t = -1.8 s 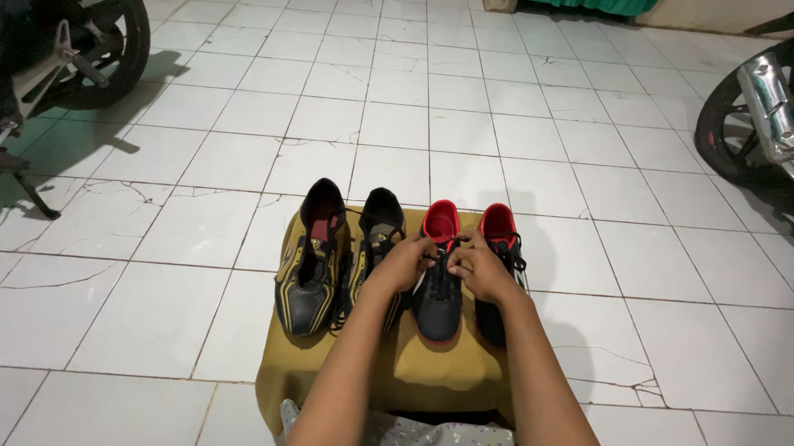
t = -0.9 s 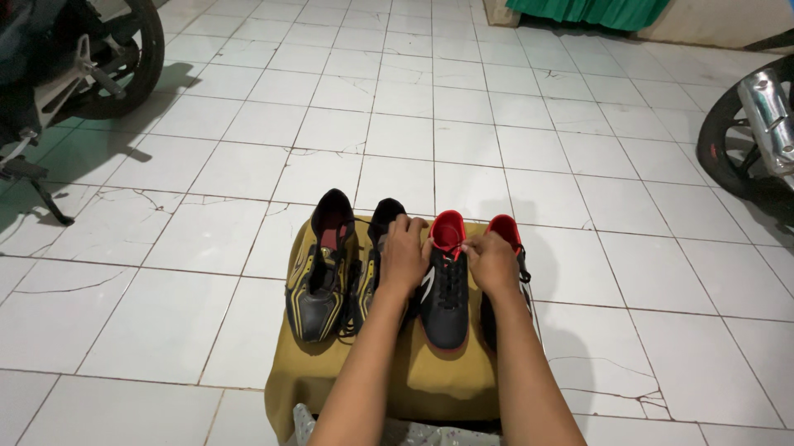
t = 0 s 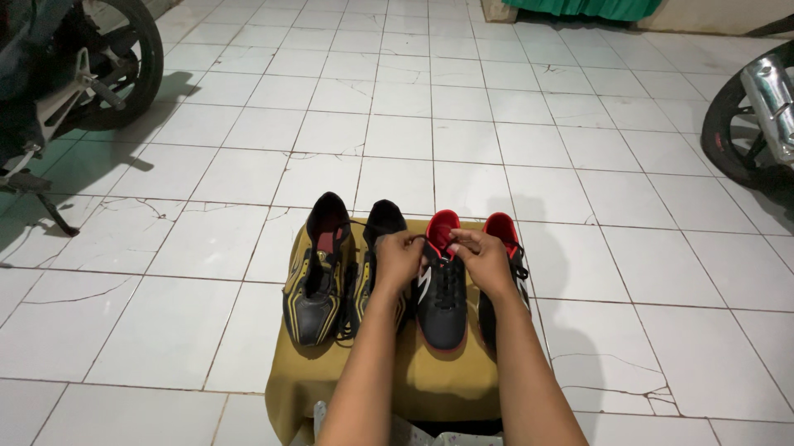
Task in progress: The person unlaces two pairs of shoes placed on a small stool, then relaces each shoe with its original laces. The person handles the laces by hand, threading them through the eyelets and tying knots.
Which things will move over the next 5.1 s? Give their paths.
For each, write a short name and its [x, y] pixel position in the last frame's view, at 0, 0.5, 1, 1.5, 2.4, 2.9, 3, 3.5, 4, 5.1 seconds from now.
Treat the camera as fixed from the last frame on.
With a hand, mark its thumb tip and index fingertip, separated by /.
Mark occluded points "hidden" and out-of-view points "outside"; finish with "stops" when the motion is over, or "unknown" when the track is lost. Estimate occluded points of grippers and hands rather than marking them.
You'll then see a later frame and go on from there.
left hand: [419, 242]/[424, 246] [448, 230]/[439, 209] [449, 252]/[444, 216] [452, 244]/[445, 249] [296, 195]/[305, 189] [291, 233]/[264, 234] [327, 225]/[297, 218] [434, 254]/[433, 251] [431, 253]/[429, 252] [440, 228]/[445, 233]
right hand: [453, 247]/[453, 232] [457, 238]/[456, 231] [460, 236]/[461, 231] [460, 241]/[447, 250] [487, 225]/[486, 215] [528, 244]/[545, 249] [509, 240]/[521, 246] [456, 258]/[451, 250] [462, 251]/[463, 251] [452, 245]/[449, 246]

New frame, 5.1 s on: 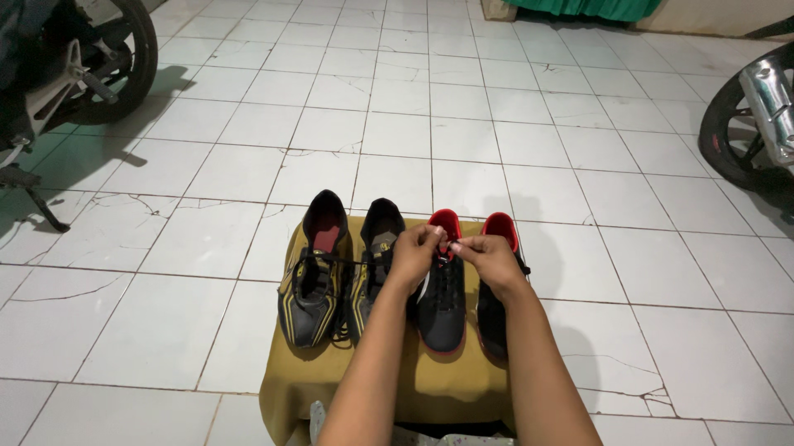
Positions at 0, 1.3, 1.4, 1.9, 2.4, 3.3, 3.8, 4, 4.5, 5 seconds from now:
left hand: [440, 228]/[445, 233] [448, 250]/[441, 229] [440, 257]/[436, 231] [444, 252]/[438, 257] [416, 259]/[408, 261] [415, 249]/[418, 244] [401, 248]/[401, 239] [401, 248]/[401, 244] [388, 245]/[389, 255] [387, 246]/[387, 256]
right hand: [453, 245]/[450, 246] [451, 243]/[451, 243] [449, 247]/[451, 251] [451, 245]/[441, 256] [467, 249]/[472, 246] [484, 250]/[487, 250] [488, 253]/[492, 256] [489, 250]/[486, 242] [497, 251]/[503, 250] [505, 247]/[510, 248]

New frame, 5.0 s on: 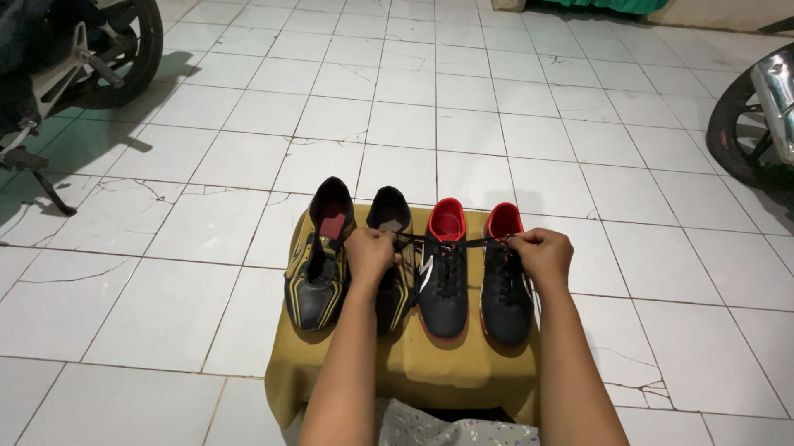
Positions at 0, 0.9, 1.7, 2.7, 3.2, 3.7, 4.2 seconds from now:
left hand: [391, 235]/[391, 246] [382, 233]/[381, 239] [383, 241]/[381, 236] [381, 240]/[380, 242] [374, 238]/[375, 241] [368, 242]/[370, 244] [385, 238]/[374, 235]
right hand: [509, 238]/[514, 239] [518, 235]/[521, 240] [522, 242]/[527, 245] [530, 239]/[532, 237] [532, 246]/[533, 252] [535, 243]/[536, 249] [527, 238]/[529, 238]

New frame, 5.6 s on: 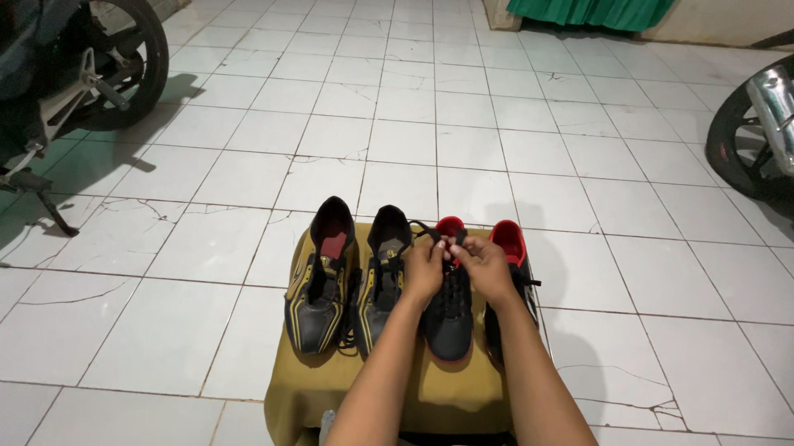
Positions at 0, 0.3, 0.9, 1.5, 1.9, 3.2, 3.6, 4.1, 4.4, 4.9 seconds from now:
left hand: [441, 244]/[446, 242] [444, 256]/[448, 252] [445, 255]/[447, 256] [443, 240]/[445, 253] [444, 254]/[449, 255] [442, 256]/[435, 237] [437, 259]/[444, 252] [442, 258]/[435, 261] [427, 242]/[423, 259] [404, 250]/[395, 262]
right hand: [453, 246]/[449, 242] [448, 257]/[446, 247] [445, 252]/[445, 249] [455, 245]/[454, 240] [447, 250]/[448, 242] [451, 257]/[449, 256] [454, 252]/[445, 257] [457, 254]/[448, 260] [456, 251]/[448, 258] [468, 256]/[472, 254]

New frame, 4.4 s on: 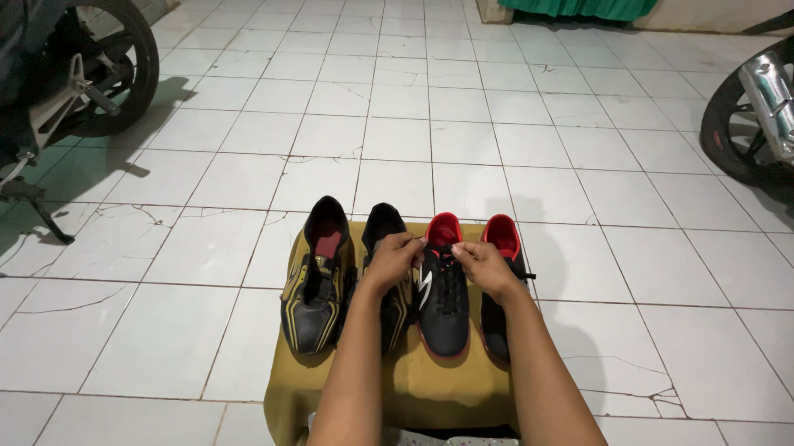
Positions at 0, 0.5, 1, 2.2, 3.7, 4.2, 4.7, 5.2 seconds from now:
left hand: [423, 240]/[420, 257] [401, 248]/[392, 260] [394, 268]/[391, 280] [449, 255]/[446, 245] [437, 292]/[429, 297] [433, 247]/[442, 231] [438, 249]/[430, 214] [444, 249]/[425, 210]
right hand: [453, 248]/[445, 255] [465, 253]/[469, 250] [477, 246]/[481, 240] [465, 243]/[468, 242] [465, 238]/[459, 246] [452, 241]/[461, 256] [452, 252]/[445, 230] [451, 238]/[450, 240]

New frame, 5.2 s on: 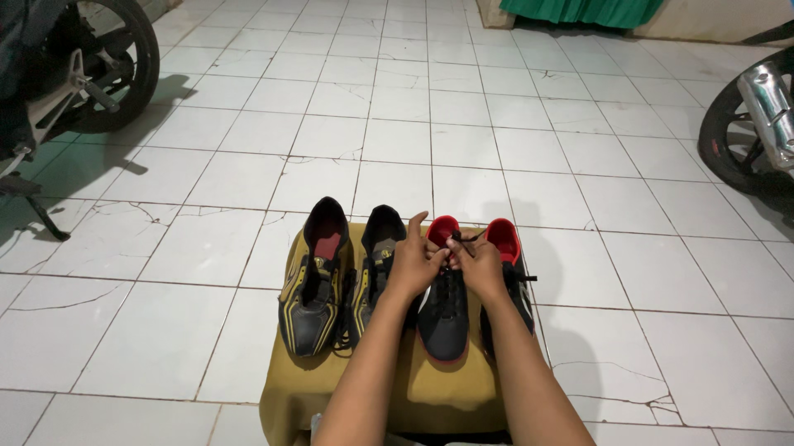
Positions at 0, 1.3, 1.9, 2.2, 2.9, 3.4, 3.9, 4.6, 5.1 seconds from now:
black shoelace of a red-lined shoe: [516, 276] [516, 276] [516, 276] [516, 276] [516, 276] [516, 276] [493, 261] [511, 264] [504, 263]
left hand: [443, 251]/[424, 212] [439, 252]/[432, 237] [448, 263]/[438, 254] [443, 256]/[433, 260] [443, 243]/[434, 237] [449, 258]/[440, 253] [474, 260]/[468, 236] [502, 252]/[492, 243] [497, 259]/[488, 239]
right hand: [449, 240]/[449, 242] [447, 252]/[443, 253] [452, 251]/[443, 258] [453, 250]/[444, 250] [456, 249]/[454, 245] [449, 257]/[445, 241] [499, 248]/[486, 228] [509, 258]/[519, 246] [501, 258]/[499, 257]

